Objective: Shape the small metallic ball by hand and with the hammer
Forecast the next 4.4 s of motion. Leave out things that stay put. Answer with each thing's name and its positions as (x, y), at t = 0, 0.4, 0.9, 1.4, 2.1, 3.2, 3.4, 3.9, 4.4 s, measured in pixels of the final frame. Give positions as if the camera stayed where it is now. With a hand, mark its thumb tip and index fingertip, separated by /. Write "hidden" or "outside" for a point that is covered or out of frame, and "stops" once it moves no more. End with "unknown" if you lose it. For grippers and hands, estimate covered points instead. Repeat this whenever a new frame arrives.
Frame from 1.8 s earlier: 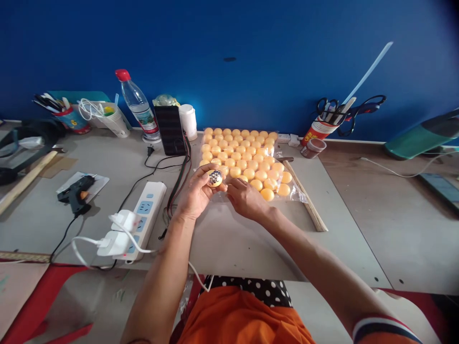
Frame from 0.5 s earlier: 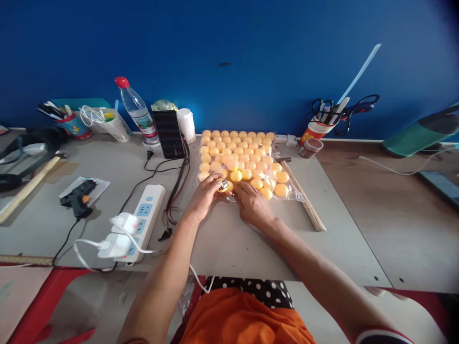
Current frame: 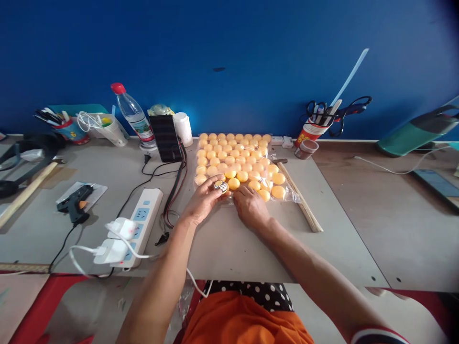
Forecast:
small metallic ball: (222, 187) (226, 189) (232, 192) (233, 193) stops
left hand: (225, 191)/(223, 178) (231, 195)/(227, 182) (233, 197)/(233, 183) (237, 200)/(237, 186) (234, 197)/(233, 189) (234, 197)/(231, 177) (236, 197)/(234, 181) (238, 199)/(237, 188) (239, 199)/(238, 189)
right hand: (235, 197)/(234, 202) (247, 192)/(242, 192) (247, 191)/(247, 192) (246, 192)/(249, 196) (245, 194)/(249, 197) stops

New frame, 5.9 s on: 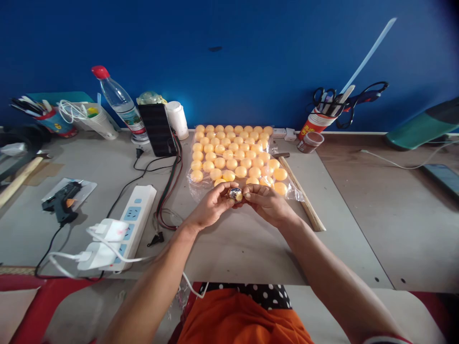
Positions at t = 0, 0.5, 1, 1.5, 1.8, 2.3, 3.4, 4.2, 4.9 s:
small metallic ball: (236, 194) (236, 194) (236, 193) (237, 195) (237, 196) (237, 196) (212, 175) (219, 181) (227, 185)
left hand: (238, 200)/(239, 187) (239, 201)/(239, 188) (238, 199)/(238, 188) (239, 200)/(239, 188) (239, 202)/(240, 189) (240, 203)/(241, 190) (212, 181)/(211, 167) (219, 185)/(217, 172) (227, 191)/(226, 177)
right hand: (246, 194)/(245, 198) (244, 195)/(246, 199) (246, 195)/(248, 200) (245, 196)/(246, 200) (246, 196)/(247, 200) (245, 197)/(248, 200) (236, 196)/(229, 198) (234, 198)/(232, 202) (246, 184)/(248, 190)

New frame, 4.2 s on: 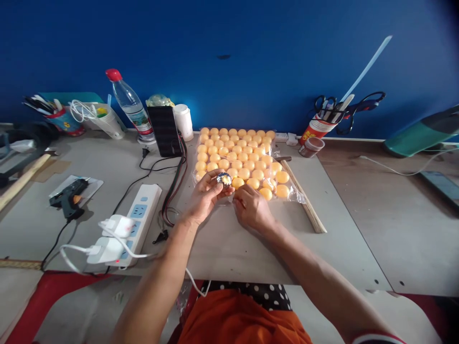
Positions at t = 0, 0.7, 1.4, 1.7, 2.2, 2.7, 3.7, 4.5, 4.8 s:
small metallic ball: (224, 181) (232, 185) (236, 188) (237, 189) stops
left hand: (225, 185)/(223, 173) (233, 190)/(231, 178) (239, 194)/(235, 182) (240, 195)/(235, 182) (240, 196)/(236, 183) (240, 197)/(237, 184) stops
right hand: (237, 199)/(235, 202) (251, 185)/(252, 191) (250, 192)/(250, 194) (248, 192)/(248, 194) (246, 192)/(247, 195) (245, 192)/(246, 197) stops

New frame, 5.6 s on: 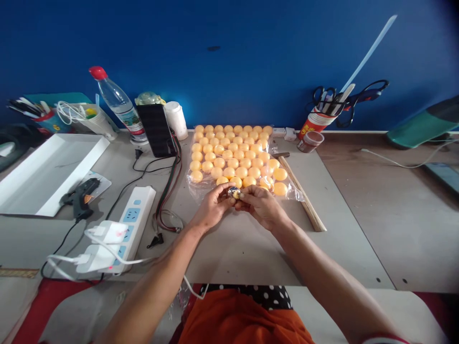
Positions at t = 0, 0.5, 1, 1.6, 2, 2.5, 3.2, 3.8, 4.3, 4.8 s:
small metallic ball: (234, 193) (234, 193) (211, 175) (200, 171) (200, 171) (199, 170) (200, 170) stops
left hand: (238, 199)/(235, 186) (240, 199)/(235, 187) (213, 180)/(207, 168) (202, 176)/(198, 165) stops
right hand: (237, 193)/(243, 198) (236, 192)/(241, 193) (235, 197)/(229, 198) (219, 208)/(214, 207) (211, 212)/(206, 213) (222, 193)/(215, 190) (211, 193)/(207, 181) (229, 186)/(231, 171) (229, 183)/(228, 172) (220, 183)/(219, 174)

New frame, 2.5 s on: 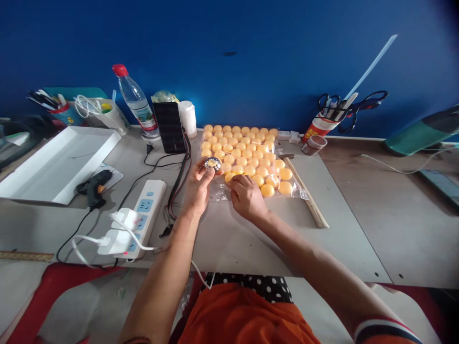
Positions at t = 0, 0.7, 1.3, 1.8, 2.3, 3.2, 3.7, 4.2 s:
right hand: (231, 188)/(224, 186) (220, 188)/(217, 177) (237, 182)/(239, 169) (237, 180)/(236, 169) (229, 179)/(227, 171) (226, 182)/(230, 169) (247, 164)/(255, 161) (232, 173)/(240, 166)

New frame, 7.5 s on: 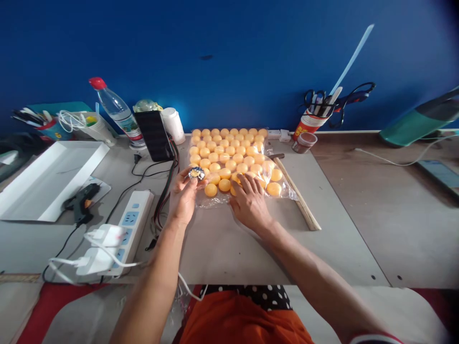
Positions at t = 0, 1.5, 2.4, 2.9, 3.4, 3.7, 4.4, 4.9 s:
small metallic ball: (196, 174) (204, 186) (204, 185) (202, 185) (197, 180) (195, 181) (186, 179) (184, 179)
left hand: (196, 178)/(194, 169) (200, 179)/(206, 181) (200, 179)/(207, 181) (200, 178)/(206, 181) (189, 176)/(198, 176) (186, 175)/(195, 175) (174, 177)/(185, 172) (172, 178)/(183, 172)
right hand: (233, 197)/(230, 182) (230, 192)/(235, 176) (231, 193)/(233, 175) (232, 188)/(235, 172) (223, 199)/(223, 180) (224, 193)/(228, 176) (233, 187)/(244, 163) (232, 188)/(238, 166)

